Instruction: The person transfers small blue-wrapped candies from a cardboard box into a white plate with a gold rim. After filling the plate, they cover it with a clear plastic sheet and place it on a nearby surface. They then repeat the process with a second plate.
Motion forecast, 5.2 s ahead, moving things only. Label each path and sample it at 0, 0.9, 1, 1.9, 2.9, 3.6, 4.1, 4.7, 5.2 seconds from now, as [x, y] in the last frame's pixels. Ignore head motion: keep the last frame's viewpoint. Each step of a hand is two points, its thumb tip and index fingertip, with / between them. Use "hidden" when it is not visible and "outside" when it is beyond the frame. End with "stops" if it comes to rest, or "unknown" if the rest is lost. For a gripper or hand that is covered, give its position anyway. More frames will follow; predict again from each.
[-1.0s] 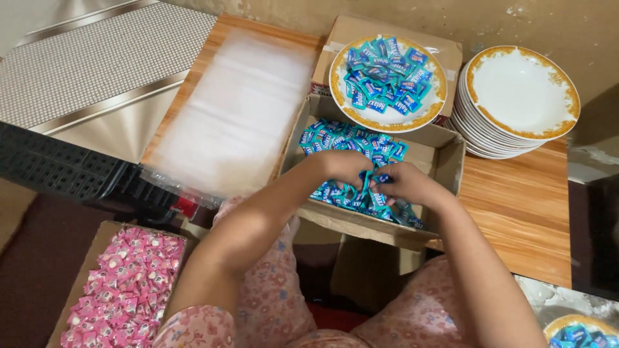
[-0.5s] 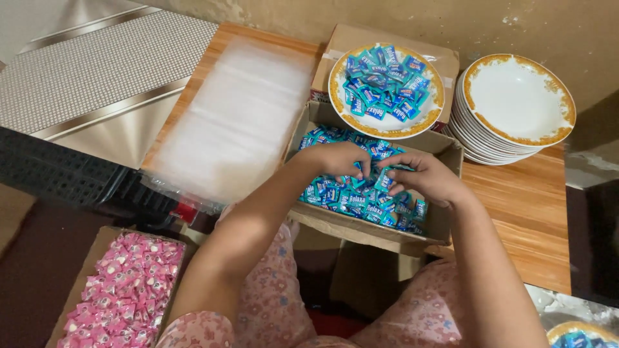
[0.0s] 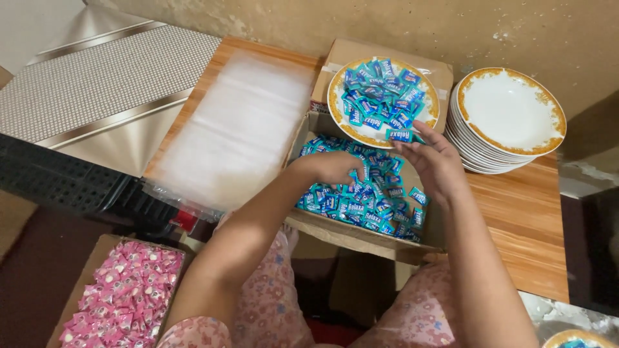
blue-wrapped candy: [355, 177] [363, 159] [361, 142] hidden hidden hidden hidden hidden hidden
blue-wrapped candy: hidden hidden hidden hidden [378, 200] [398, 160] [418, 129] [400, 123] [400, 123]
blue-wrapped candy: hidden hidden hidden hidden hidden [348, 172] [353, 175] [369, 140] hidden
left hand: [350, 182]/[360, 181] [360, 165]/[372, 156] [361, 152]/[372, 139] [379, 144]/[379, 144] [342, 200]/[351, 188] [349, 175]/[348, 173] [355, 180]/[359, 168] [366, 146]/[372, 134] [354, 110]/[366, 96]
right hand: [415, 147]/[416, 123] [427, 139]/[424, 126] [426, 141]/[424, 130] [408, 179]/[404, 170] [382, 208]/[375, 197] [402, 162]/[406, 146] [421, 140]/[430, 124] [430, 141]/[428, 133] [430, 143]/[429, 136]

